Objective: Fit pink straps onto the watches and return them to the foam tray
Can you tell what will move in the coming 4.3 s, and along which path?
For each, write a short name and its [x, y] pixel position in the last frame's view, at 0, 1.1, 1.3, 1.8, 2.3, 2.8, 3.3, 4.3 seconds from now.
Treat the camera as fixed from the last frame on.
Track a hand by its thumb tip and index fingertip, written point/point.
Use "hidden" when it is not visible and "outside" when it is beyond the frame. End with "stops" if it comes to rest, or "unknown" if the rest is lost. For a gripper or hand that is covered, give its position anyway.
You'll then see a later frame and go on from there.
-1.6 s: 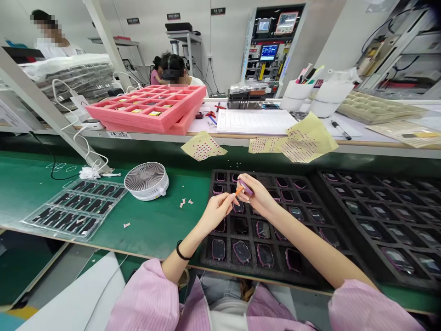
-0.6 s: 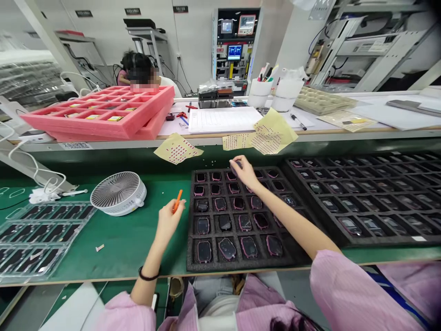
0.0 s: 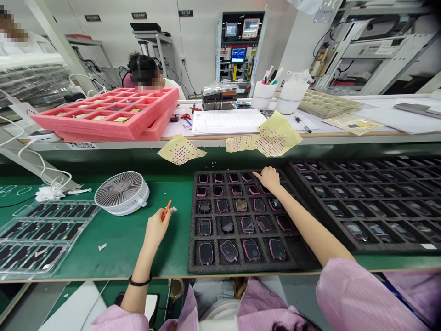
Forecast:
orange pry tool: [167, 208] [224, 196] [224, 197] [223, 197] [224, 194] [225, 197] [225, 198] [217, 197]
purple watch case: [260, 176] [228, 194] [229, 193] [228, 193] [224, 204] [231, 192] [230, 193] [227, 204]
left hand: [172, 210]/[170, 217] [221, 200]/[224, 214] [221, 200]/[224, 213] [220, 200]/[224, 214] [222, 199]/[222, 213] [221, 202]/[224, 216] [223, 201]/[223, 216] [225, 199]/[219, 211]
right hand: [253, 170]/[260, 173] [222, 182]/[226, 188] [223, 181]/[227, 190] [222, 181]/[228, 190] [216, 190]/[225, 202] [224, 180]/[230, 190] [224, 181]/[229, 193] [222, 192]/[223, 195]

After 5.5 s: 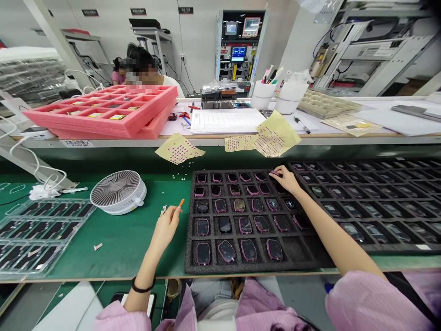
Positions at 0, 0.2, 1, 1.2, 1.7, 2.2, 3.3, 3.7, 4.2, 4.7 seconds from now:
orange pry tool: [180, 205] [208, 203] [236, 204] [237, 205] [228, 201] [172, 207] [240, 208] [237, 209] [237, 208] [189, 203]
purple watch case: [275, 174] [262, 174] [244, 198] [245, 200] [239, 203] [274, 173] [274, 177] stops
purple watch case: [278, 187] [278, 187] [278, 187] [278, 187] [278, 187] [278, 187] [247, 202] [244, 205] [243, 206] [264, 186]
left hand: [181, 210]/[182, 215] [207, 207]/[210, 212] [235, 207]/[237, 219] [236, 209]/[238, 221] [237, 203]/[234, 214] [177, 207]/[175, 217] [237, 213]/[237, 226] [237, 212]/[236, 225] [236, 210]/[235, 224] [196, 206]/[192, 216]
right hand: [268, 170]/[275, 172] [261, 168]/[261, 169] [237, 186]/[240, 193] [236, 188]/[237, 194] [233, 190]/[234, 194] [269, 166]/[271, 169] [243, 192]/[246, 196] [239, 193]/[243, 200] [236, 194]/[241, 205] [257, 180]/[260, 184]

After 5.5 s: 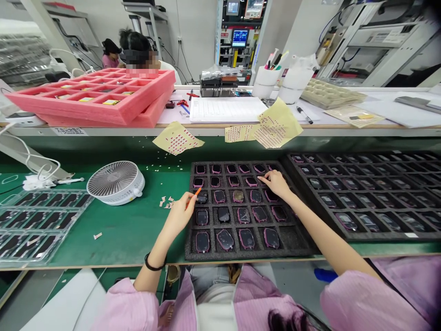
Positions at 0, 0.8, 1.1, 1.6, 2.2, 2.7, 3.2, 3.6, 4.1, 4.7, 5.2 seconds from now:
orange pry tool: [196, 194] [234, 192] [233, 193] [227, 190] [177, 198] [193, 193] [206, 196] [233, 190] [234, 191] [232, 192] [225, 189]
purple watch case: [263, 180] [240, 188] [240, 188] [240, 190] [264, 176] hidden hidden hidden [266, 181] stops
purple watch case: [251, 181] [251, 181] [251, 181] [251, 181] [251, 181] [251, 180] [249, 178] [241, 182] [246, 185] [242, 187] [241, 190]
left hand: [196, 198]/[197, 202] [233, 194]/[234, 208] [233, 194]/[233, 209] [230, 192]/[228, 207] [180, 199]/[177, 207] [193, 196]/[194, 198] [206, 199]/[208, 201] [230, 194]/[232, 202] [232, 193]/[233, 205] stops
right hand: [258, 175]/[266, 180] [235, 177]/[237, 183] [234, 177]/[237, 185] [232, 180]/[239, 192] [258, 168]/[260, 172] [245, 180]/[249, 181] [244, 181]/[247, 179] [239, 176]/[238, 175] [236, 175]/[239, 181] [234, 176]/[236, 181] [231, 179]/[233, 184]

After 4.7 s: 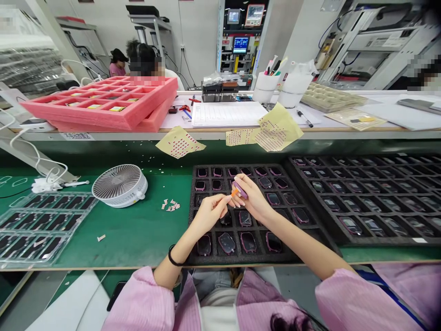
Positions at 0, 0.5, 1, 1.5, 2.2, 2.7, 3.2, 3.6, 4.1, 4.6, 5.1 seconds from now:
orange pry tool: [233, 194] [226, 191] [183, 197] [179, 198] [212, 197] [223, 194] [223, 192] [223, 194] [215, 192] [173, 201] [184, 198]
purple watch case: [240, 189] [239, 192] [250, 178] [250, 185] stops
purple watch case: [235, 184] [235, 184] [235, 184] [235, 184] [231, 183] [230, 188] [230, 188] [229, 190] [226, 198] [233, 183] hidden
left hand: [233, 195]/[233, 209] [232, 195]/[231, 207] [188, 198]/[185, 208] [178, 202]/[181, 203] [211, 201]/[214, 208] [223, 196]/[225, 207] [222, 195]/[224, 208] [224, 196]/[224, 208] [224, 194]/[220, 204] [177, 202]/[177, 210] [185, 200]/[185, 201]
right hand: [234, 178]/[237, 184] [232, 182]/[234, 186] [244, 173]/[246, 176] [255, 185]/[252, 180] [226, 177]/[230, 178] [223, 178]/[227, 183] [223, 177]/[228, 188] [222, 179]/[228, 192] [220, 185]/[221, 190] [229, 178]/[231, 180] [213, 183]/[216, 184]

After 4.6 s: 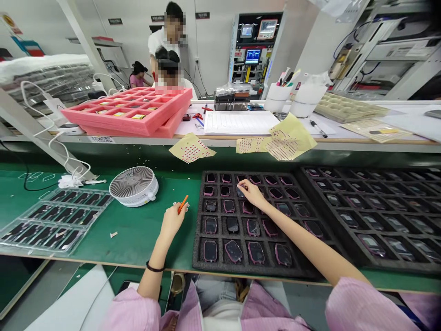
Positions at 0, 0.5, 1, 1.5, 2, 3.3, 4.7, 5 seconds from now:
orange pry tool: [183, 203] [193, 201] [202, 201] [211, 201] [229, 199] [201, 196] [209, 196] [211, 196]
purple watch case: [225, 190] [225, 190] [225, 190] [226, 188] [235, 194] [228, 185] hidden hidden
left hand: [186, 204]/[186, 213] [194, 203]/[194, 204] [203, 203]/[204, 206] [211, 204]/[213, 208] [229, 201]/[230, 211] [209, 196]/[206, 206] [209, 197]/[212, 208] [211, 197]/[214, 208]
right hand: [238, 184]/[240, 186] [222, 189]/[225, 190] [222, 187]/[225, 189] [226, 185]/[229, 183] [229, 186]/[230, 189] [224, 179]/[227, 181] [209, 182]/[213, 188] [209, 182]/[214, 189]

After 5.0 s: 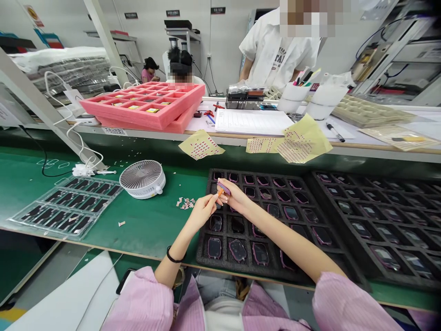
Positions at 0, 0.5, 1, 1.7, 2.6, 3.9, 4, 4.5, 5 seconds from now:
orange pry tool: [219, 193] [220, 192] [210, 188] [186, 199] [215, 201] [220, 198] [220, 198] [203, 193] [182, 199]
purple watch case: [217, 204] [217, 204] [217, 204] [217, 204] [220, 199] [226, 197] [226, 197] [219, 195] [217, 203]
left hand: [219, 194]/[220, 206] [221, 194]/[222, 204] [218, 190]/[214, 199] [187, 201]/[190, 202] [214, 202]/[216, 212] [220, 200]/[222, 210] [220, 199]/[221, 210] [208, 193]/[204, 203] [187, 201]/[184, 207]
right hand: [218, 179]/[222, 187] [217, 179]/[222, 187] [216, 183]/[215, 183] [218, 190]/[217, 191] [216, 189]/[217, 194] [220, 187]/[221, 187] [220, 187]/[222, 188] [219, 190]/[219, 184] [220, 199]/[219, 195]

